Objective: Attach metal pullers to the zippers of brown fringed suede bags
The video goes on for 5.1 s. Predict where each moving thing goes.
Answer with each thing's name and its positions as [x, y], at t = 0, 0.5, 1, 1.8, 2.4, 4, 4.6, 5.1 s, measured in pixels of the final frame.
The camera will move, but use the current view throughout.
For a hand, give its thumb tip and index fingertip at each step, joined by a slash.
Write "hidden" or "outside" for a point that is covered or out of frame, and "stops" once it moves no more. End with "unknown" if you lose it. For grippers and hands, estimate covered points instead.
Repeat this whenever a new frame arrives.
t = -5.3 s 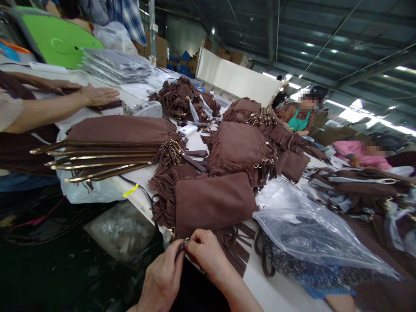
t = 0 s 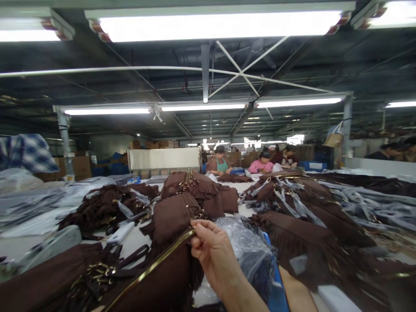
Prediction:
brown fringed suede bag: [162, 284] [169, 292] [176, 292] [153, 301] [158, 304] [139, 311] [142, 307] outside
right hand: [196, 224]/[195, 224] [205, 246]/[202, 233] [210, 242]/[209, 238] [229, 257]/[228, 250] [229, 262]/[224, 256] [236, 289]/[237, 289] [217, 262]/[220, 270] [215, 264]/[214, 269]

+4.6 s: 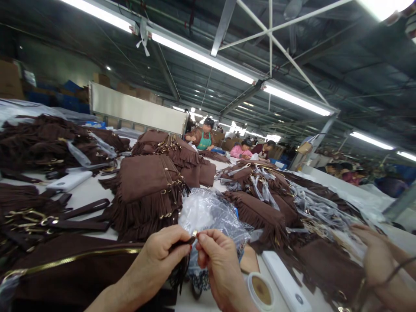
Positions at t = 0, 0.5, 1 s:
brown fringed suede bag: [91, 277] [83, 288] [83, 288]
left hand: [189, 244]/[193, 251] [186, 245]/[185, 251] [186, 243]/[184, 248]

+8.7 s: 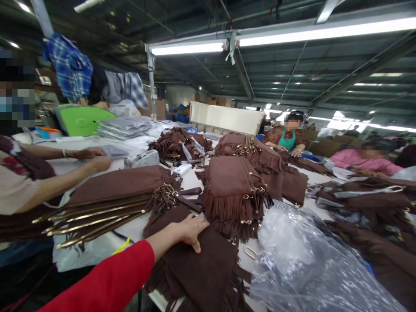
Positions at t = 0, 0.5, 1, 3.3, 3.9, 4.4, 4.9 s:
brown fringed suede bag: [195, 260] [198, 267] [204, 282] [175, 250] [182, 258] stops
gold metal zipper puller: [250, 253] [250, 253] [250, 253] [256, 248] [245, 274] [242, 272] [241, 280]
left hand: [197, 251]/[208, 226] [196, 238]/[199, 239] [192, 242]/[197, 252] [227, 289]/[231, 294] [237, 279]/[240, 278] [242, 280]/[241, 282] [242, 281]/[237, 286]

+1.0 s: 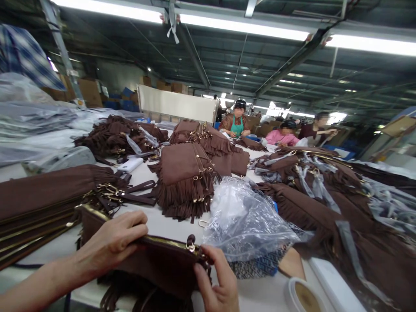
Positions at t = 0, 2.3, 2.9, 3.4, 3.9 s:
brown fringed suede bag: [146, 264] [120, 250] [122, 254] [120, 258] [119, 256]
gold metal zipper puller: [203, 224] [201, 218] [188, 241] [186, 241] [184, 248]
left hand: [133, 235]/[140, 241] [181, 261]/[184, 263] [183, 249]/[185, 246] [187, 247]/[186, 249] [187, 248]/[183, 254]
right hand: [200, 268]/[201, 252] [202, 215]/[200, 223] [195, 243]/[187, 237] [196, 250]/[189, 231] [186, 250]/[178, 259]

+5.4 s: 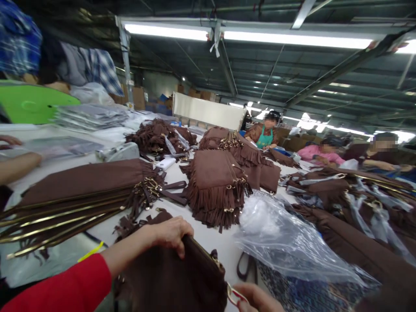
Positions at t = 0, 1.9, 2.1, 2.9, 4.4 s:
brown fringed suede bag: [176, 277] [197, 224] [214, 227] [208, 228] [207, 239]
gold metal zipper puller: hidden [181, 182] [205, 184] [204, 191] [214, 199]
left hand: [184, 257]/[189, 246] [241, 237]/[256, 233] unknown

